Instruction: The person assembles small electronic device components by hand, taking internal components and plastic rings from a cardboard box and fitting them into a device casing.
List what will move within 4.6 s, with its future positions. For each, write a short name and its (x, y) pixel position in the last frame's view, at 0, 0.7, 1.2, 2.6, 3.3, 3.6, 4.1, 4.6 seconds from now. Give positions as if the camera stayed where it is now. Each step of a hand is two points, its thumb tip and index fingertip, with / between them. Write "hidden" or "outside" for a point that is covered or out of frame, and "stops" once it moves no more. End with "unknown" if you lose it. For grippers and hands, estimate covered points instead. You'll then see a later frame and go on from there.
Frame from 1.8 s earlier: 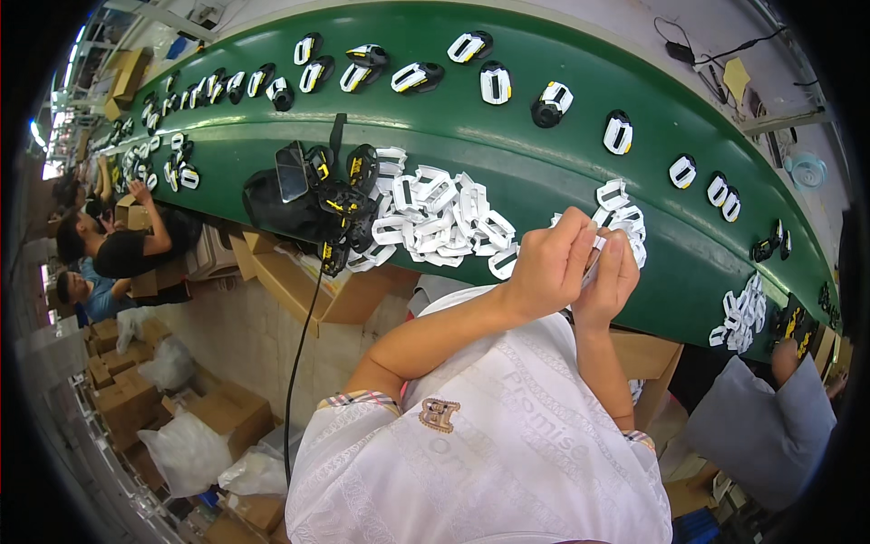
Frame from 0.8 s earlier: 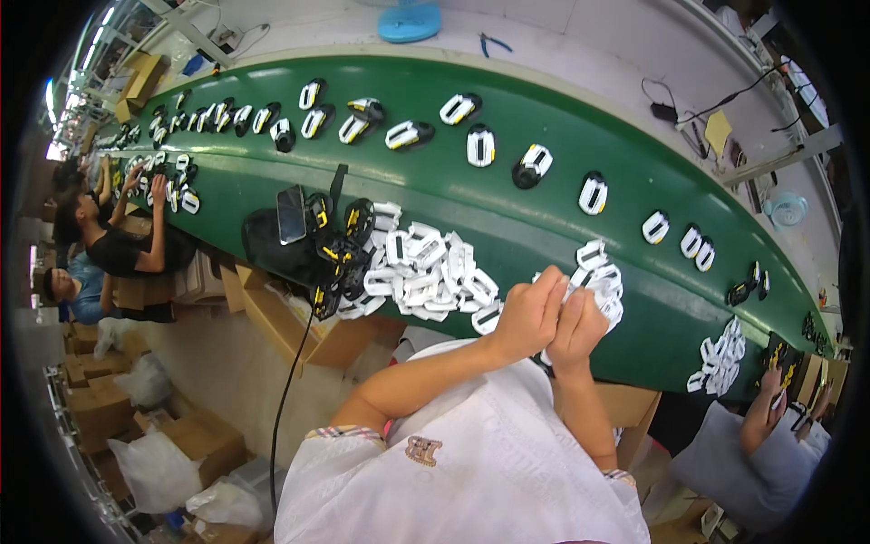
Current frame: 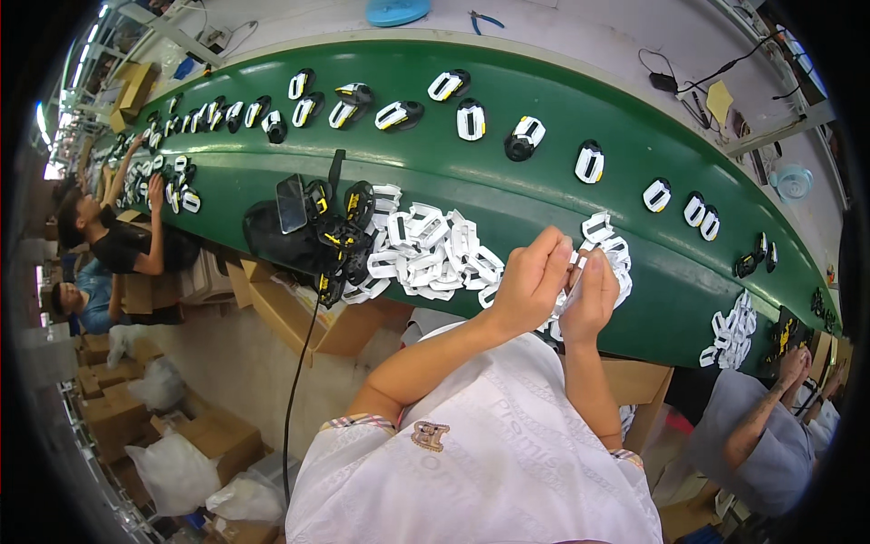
white slotted plastic cover: (575, 269) (577, 272) (581, 279) (575, 266) (576, 274) (579, 278) (557, 285) (555, 270)
left hand: (569, 244)/(567, 264) (576, 250)/(570, 263) (577, 260)/(576, 267) (573, 250)/(570, 258) (574, 258)/(572, 264) (575, 257)/(571, 265) (541, 256)/(533, 245) (380, 209)/(352, 192)
right hand: (600, 255)/(583, 281) (593, 269)/(580, 284) (606, 267)/(581, 283) (589, 267)/(579, 283) (597, 266)/(578, 284) (600, 264)/(579, 282) (585, 261)/(570, 273) (565, 263)/(562, 266)

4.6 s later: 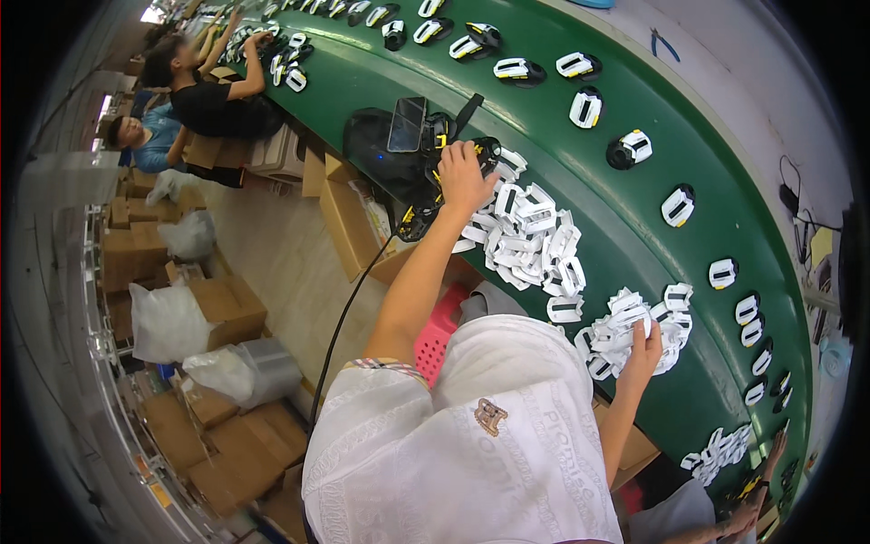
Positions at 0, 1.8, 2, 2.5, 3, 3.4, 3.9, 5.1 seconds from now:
white slotted plastic cover: (632, 322) (690, 323) (704, 348) (690, 349) (677, 318) (646, 336) (656, 326) hidden
black and yellow device casing: (483, 155) (675, 326) (693, 349) (679, 345) (676, 348) (647, 341) (651, 331) (650, 312)
left hand: (500, 173)/(482, 144) (646, 316)/(653, 298) (651, 332)/(664, 315) (664, 312)/(661, 310) (673, 327)/(665, 325) (650, 335)/(640, 324) (661, 309)/(648, 307) (654, 289)/(650, 283)
right hand: (643, 322)/(639, 322) (716, 330)/(712, 313) (731, 351)/(722, 350) (722, 366)/(720, 336) (693, 330)/(699, 310) (653, 344)/(663, 323) (653, 338)/(658, 321) (653, 321)/(652, 312)

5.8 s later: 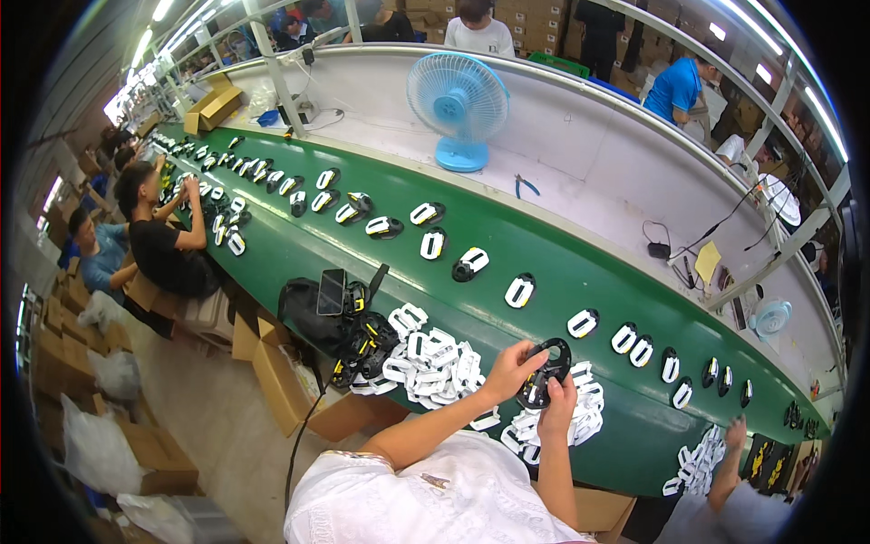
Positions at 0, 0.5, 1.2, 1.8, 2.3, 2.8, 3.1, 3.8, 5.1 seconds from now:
black and yellow device casing: (545, 373) (560, 361) (563, 379) (527, 286) stops
white slotted plastic cover: (580, 373) (580, 373) (580, 373) (580, 373) (580, 368) (546, 366) (519, 382) (514, 395) (558, 384)
left hand: (546, 358)/(544, 359) (552, 334)/(548, 327) (551, 357)/(553, 343) (516, 294)/(530, 282) (524, 324)/(524, 307) (494, 362)/(503, 373) (515, 366)/(520, 368) (522, 378)/(515, 389) (559, 376)/(554, 383)
right hand: (554, 380)/(553, 366) (569, 370)/(564, 351) (555, 383)/(560, 365) (546, 406)/(552, 403) (576, 375)/(592, 364) (555, 377)/(557, 364) (529, 390)/(532, 381) (525, 384)/(520, 396) (570, 386)/(559, 399)

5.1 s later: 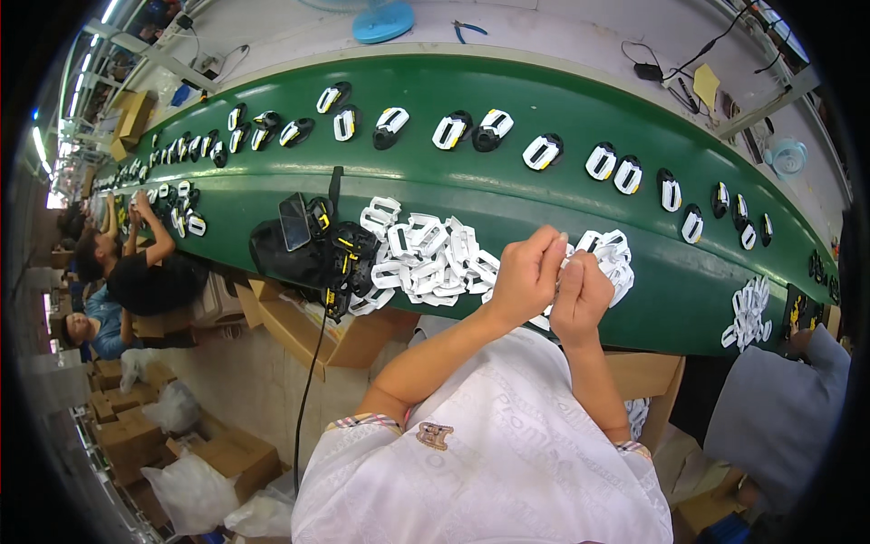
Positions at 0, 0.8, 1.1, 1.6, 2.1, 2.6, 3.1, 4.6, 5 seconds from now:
white slotted plastic cover: (564, 261) (569, 260) (548, 264) (547, 283) (528, 266) (541, 265) (545, 261) (551, 233) (562, 245)
black and yellow device casing: (319, 216) (319, 216) (319, 216) (319, 216) (319, 216) (319, 216) (317, 214) (540, 243) (544, 251)
left hand: (564, 246)/(561, 256) (566, 252)/(563, 259) (538, 235)/(539, 245) (410, 237)/(406, 238) (398, 181)/(375, 182) (395, 198)/(364, 198) (331, 202)/(308, 216) (533, 228)/(547, 227) (557, 253)/(547, 238)
right hand: (581, 258)/(572, 276) (587, 246)/(575, 271) (572, 243)/(566, 263) (555, 277)/(553, 285) (533, 269)/(534, 270) (548, 272)/(548, 276) (556, 267)/(554, 267) (578, 228)/(571, 215) (573, 250)/(568, 228)

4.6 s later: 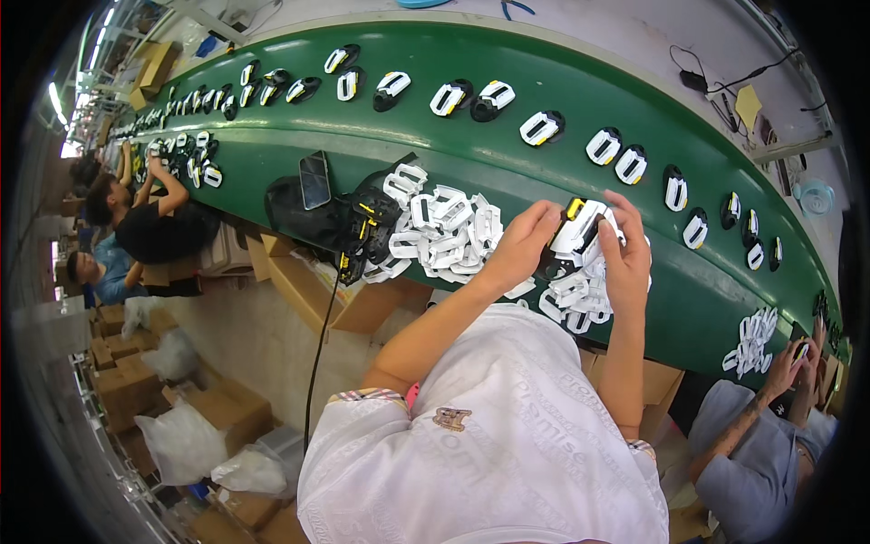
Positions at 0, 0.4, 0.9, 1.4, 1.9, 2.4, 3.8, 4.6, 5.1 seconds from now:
white slotted plastic cover: (582, 227) (585, 241) (578, 266) (579, 259) (588, 250) (572, 255) hidden hidden hidden
black and yellow device casing: (567, 234) (569, 242) (572, 263) (566, 257) (569, 251) (579, 233) (591, 243) (574, 252) (537, 228)
left hand: (562, 217)/(575, 218) (582, 247)/(574, 230) (581, 260)/(573, 250) (573, 238)/(568, 243) (578, 260)/(575, 240) (557, 204)/(576, 186) (579, 219)/(581, 191) (569, 229)/(572, 216) (530, 199)/(538, 195)
right hand: (607, 225)/(601, 210) (599, 246)/(596, 223) (591, 280)/(590, 256) (569, 279)/(577, 247) (591, 268)/(587, 244) (585, 275)/(587, 251) (594, 249)/(591, 224) (572, 253)/(574, 236) (547, 239)/(555, 242)

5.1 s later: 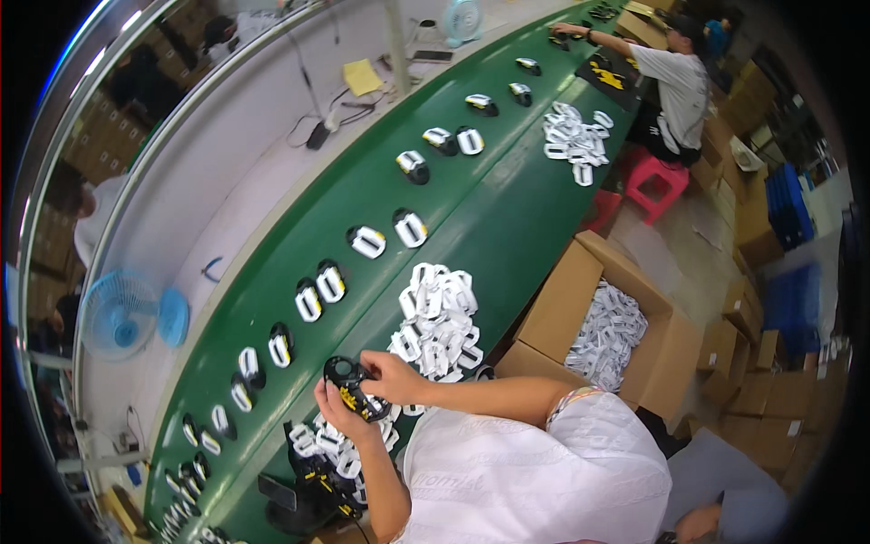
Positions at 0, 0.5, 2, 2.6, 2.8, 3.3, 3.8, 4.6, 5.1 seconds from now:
black and yellow device casing: (356, 388) (361, 389) (361, 369) (361, 386) (366, 396) (338, 292) (328, 289) stops
left hand: (329, 386)/(331, 376) (335, 387)/(333, 381) (337, 361)/(336, 364) (347, 373)/(344, 368) (365, 389)/(358, 374) (315, 437)/(311, 436) (325, 461)/(312, 467) (330, 450)/(318, 456) (325, 434)/(326, 429)
right hand: (367, 384)/(374, 377) (372, 385)/(380, 378) (366, 343)/(360, 337) (372, 364)/(368, 358) (382, 376)/(375, 367) (350, 292)/(348, 271) (372, 313)/(357, 297) (322, 417)/(314, 405) (321, 398)/(314, 391)

